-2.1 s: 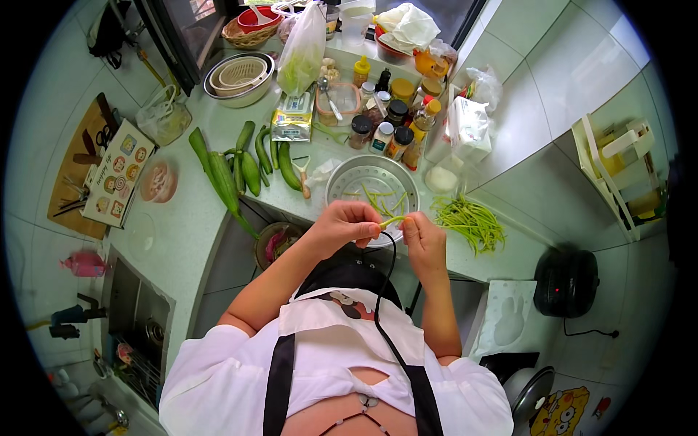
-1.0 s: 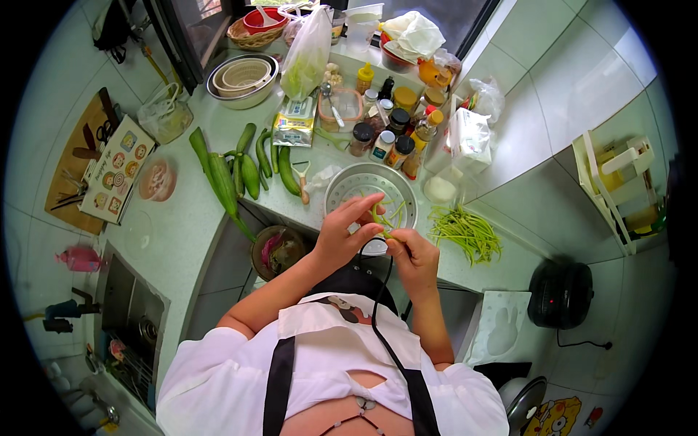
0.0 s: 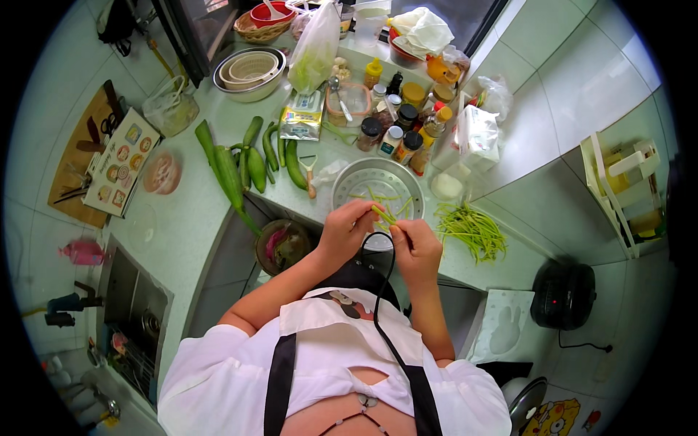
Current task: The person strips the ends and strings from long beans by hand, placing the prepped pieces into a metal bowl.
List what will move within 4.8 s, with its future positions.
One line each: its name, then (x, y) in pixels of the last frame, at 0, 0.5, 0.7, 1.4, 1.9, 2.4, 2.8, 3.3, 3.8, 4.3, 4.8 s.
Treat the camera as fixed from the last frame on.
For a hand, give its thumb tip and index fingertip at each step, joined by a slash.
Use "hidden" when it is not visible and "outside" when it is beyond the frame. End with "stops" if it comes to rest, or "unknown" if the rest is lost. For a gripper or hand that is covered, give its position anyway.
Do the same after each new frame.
green long bean: (385, 216) (377, 211) (399, 198) hidden hidden hidden hidden hidden hidden hidden hidden
green long bean: hidden hidden hidden hidden (442, 232) (439, 212) (435, 179) (422, 194) (411, 210) (385, 233) (401, 218)
left hand: (374, 215)/(380, 208) (372, 224)/(379, 211) (352, 232)/(354, 217) (273, 245)/(274, 240) (281, 236)/(280, 232) (314, 223)/(314, 219) (366, 221)/(371, 215) (373, 229)/(373, 223) (362, 218)/(364, 212) (368, 211)/(376, 206) (356, 203)/(361, 190)
right hand: (392, 228)/(398, 225) (384, 225)/(389, 224) (405, 209)/(408, 205) (420, 253)/(420, 248) (439, 245)/(445, 244) (440, 212)/(437, 217) (418, 213)/(414, 207) (413, 199)/(407, 196) (404, 208)/(403, 208) (377, 231)/(381, 226) (415, 222)/(418, 218)

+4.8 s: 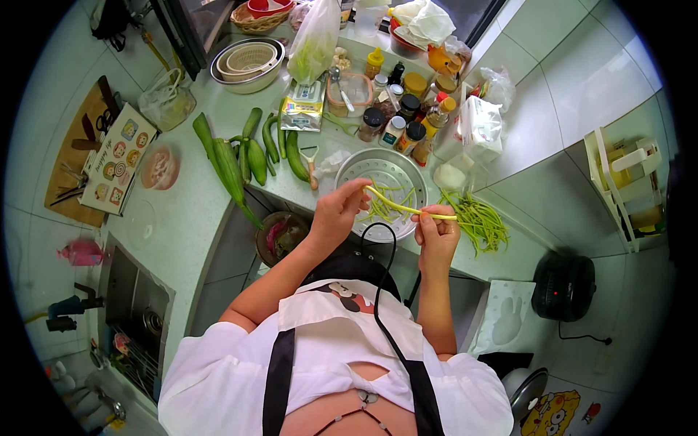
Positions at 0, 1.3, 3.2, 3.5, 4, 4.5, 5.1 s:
green long bean: (407, 209) (400, 204) (396, 213) (447, 178) (446, 192) (420, 204) (400, 214)
left hand: (361, 195)/(366, 181) (372, 193)/(372, 186) (378, 214)/(374, 209) (348, 222)/(345, 217) (275, 236)/(271, 234) (364, 220)/(365, 213) (375, 215)/(373, 208)
right hand: (421, 214)/(425, 210) (422, 209)/(420, 205) (403, 216)/(406, 215) (440, 196)/(434, 196) (444, 201)/(433, 198) (408, 213)/(401, 206) (422, 219)/(422, 210)

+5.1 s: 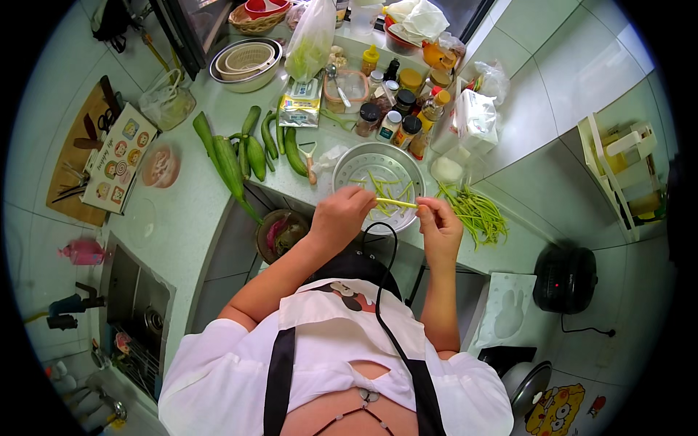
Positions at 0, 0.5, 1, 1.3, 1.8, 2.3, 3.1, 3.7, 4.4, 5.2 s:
green long bean: (397, 203) (379, 207) (383, 208) (382, 203) (383, 206) (382, 205) (381, 204) (404, 189) hidden hidden
left hand: (372, 204)/(371, 198) (363, 197)/(366, 188) (366, 200)/(372, 187) (371, 200)/(372, 195) (378, 202)/(382, 190) (379, 203)/(384, 191) (375, 208)/(375, 203) (338, 220)/(336, 217) (280, 239)/(274, 234) (336, 222)/(333, 217)
right hand: (419, 208)/(419, 198) (389, 221)/(389, 221) (396, 216)/(395, 219) (391, 214)/(392, 217) (391, 217)/(396, 215) (389, 218)/(395, 214) (391, 214)/(398, 214) (408, 199)/(411, 200) (427, 235)/(426, 229) (439, 221)/(440, 217)

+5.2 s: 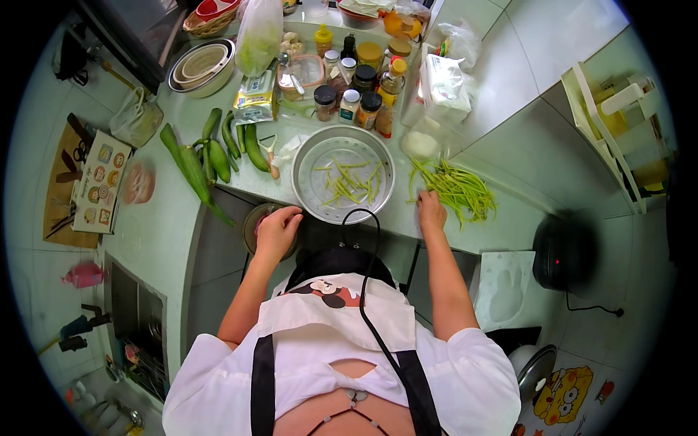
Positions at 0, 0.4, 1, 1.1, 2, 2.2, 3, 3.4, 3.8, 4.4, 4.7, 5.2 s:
green long bean: (421, 197) (405, 183) (366, 189) (361, 192) (342, 205) (346, 202) (354, 192) (358, 186) (347, 187) (342, 191) (348, 189) (368, 165)
left hand: (300, 216)/(297, 211) (332, 201)/(332, 191) (334, 192)/(334, 186) (327, 187)/(326, 182) (327, 192)/(329, 163) (331, 192)/(337, 166) (324, 174)/(331, 168) (332, 182)/(334, 168) (328, 182)/(329, 164) (328, 189)/(333, 181) (330, 187)/(338, 174) (333, 206)/(342, 195)
right hand: (421, 201)/(422, 196) (408, 187)/(412, 183) (381, 195)/(385, 184) (374, 201)/(379, 193) (348, 214)/(352, 208) (353, 212)/(358, 208) (368, 206)/(374, 198) (376, 201)/(381, 195) (360, 201)/(364, 197) (351, 203)/(354, 196) (355, 202)/(360, 196) (376, 181)/(380, 177)

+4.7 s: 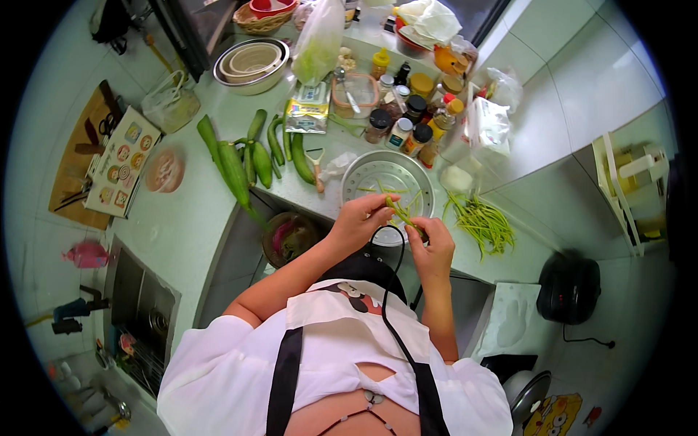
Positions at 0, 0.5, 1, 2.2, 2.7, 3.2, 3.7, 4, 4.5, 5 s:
green long bean: (405, 216) (426, 196) (455, 208) (437, 222) (395, 226) (402, 237) (407, 239) (406, 239) (401, 228) (393, 220)
left hand: (389, 212)/(396, 200) (386, 229)/(396, 220) (289, 242)/(287, 238) (397, 244)/(393, 238) (372, 197)/(379, 210) (392, 213)/(387, 202) (391, 215)/(384, 211) (394, 216)/(387, 215) (382, 213)/(375, 218) (374, 228)/(366, 224)
right hand: (410, 228)/(415, 224) (432, 212)/(435, 208) (460, 207)/(452, 204) (440, 219)/(435, 219) (398, 236)/(400, 229) (402, 245)/(407, 241) (408, 246)/(411, 240) (409, 244)/(412, 239) (407, 236)/(411, 229) (399, 230)/(401, 226)

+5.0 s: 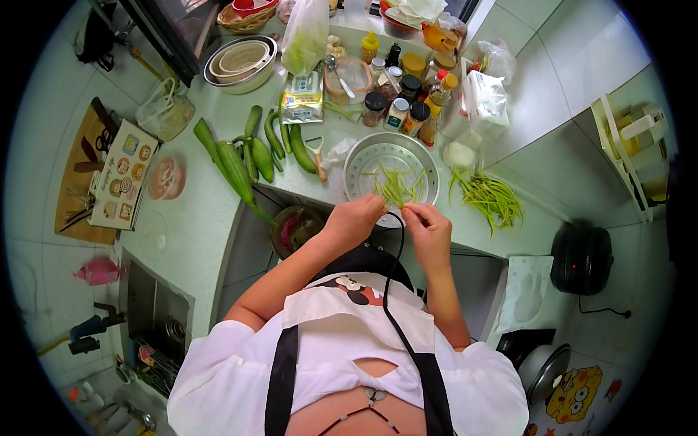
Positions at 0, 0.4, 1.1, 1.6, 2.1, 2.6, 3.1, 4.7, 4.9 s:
green long bean: (399, 201) (408, 184) hidden hidden hidden hidden hidden hidden hidden
green long bean: hidden hidden (451, 185) (451, 183) (461, 168) (430, 182) (408, 198) (409, 206) (438, 202)
left hand: (381, 210)/(373, 207) (300, 234)/(301, 236) (307, 230)/(309, 226) (318, 215)/(321, 210) (374, 186)/(378, 174) (388, 169)/(394, 154) (395, 195)/(398, 165) (404, 197)/(407, 192) (382, 206)/(384, 197)
right hand: (406, 210)/(408, 206) (409, 198)/(412, 193) (446, 204)/(451, 199) (448, 199)/(451, 200) (471, 209)/(467, 207) (449, 223)/(446, 220) (425, 225)/(428, 220) (414, 213)/(418, 208) (445, 191)/(443, 193)

